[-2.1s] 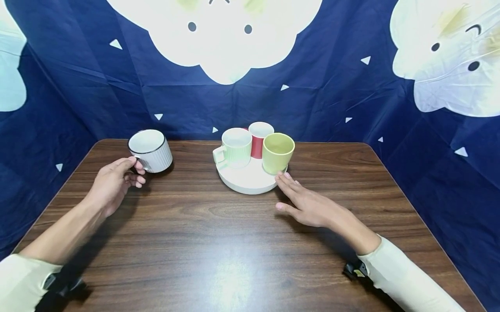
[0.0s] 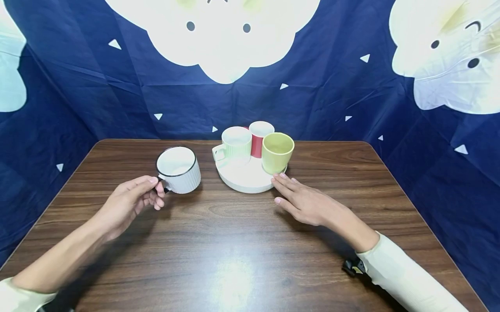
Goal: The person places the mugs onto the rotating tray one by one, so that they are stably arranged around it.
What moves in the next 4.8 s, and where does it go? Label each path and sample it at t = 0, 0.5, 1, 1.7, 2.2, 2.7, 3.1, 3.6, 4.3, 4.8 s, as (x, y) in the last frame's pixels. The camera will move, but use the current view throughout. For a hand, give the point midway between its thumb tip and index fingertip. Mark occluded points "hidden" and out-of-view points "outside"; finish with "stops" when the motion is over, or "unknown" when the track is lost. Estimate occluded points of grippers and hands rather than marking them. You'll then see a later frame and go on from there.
white ribbed mug with black rim: (179, 171) (186, 173) (193, 174) (197, 176) (202, 173) (211, 167) (217, 164) (224, 162) (231, 160) (238, 160)
left hand: (152, 188) (158, 190) (165, 190) (171, 191) (176, 189) (187, 183) (194, 179) (201, 177) (209, 175) (216, 174)

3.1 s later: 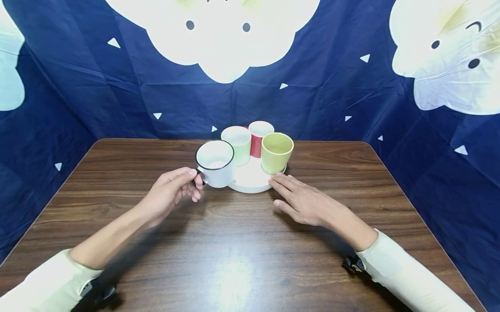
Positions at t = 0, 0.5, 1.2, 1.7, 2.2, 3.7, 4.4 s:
white ribbed mug with black rim: (216, 164) (223, 162) (230, 160) (237, 160) (243, 159) (245, 164) (246, 164)
left hand: (193, 179) (200, 177) (208, 175) (215, 174) (221, 172) (219, 164) (212, 164)

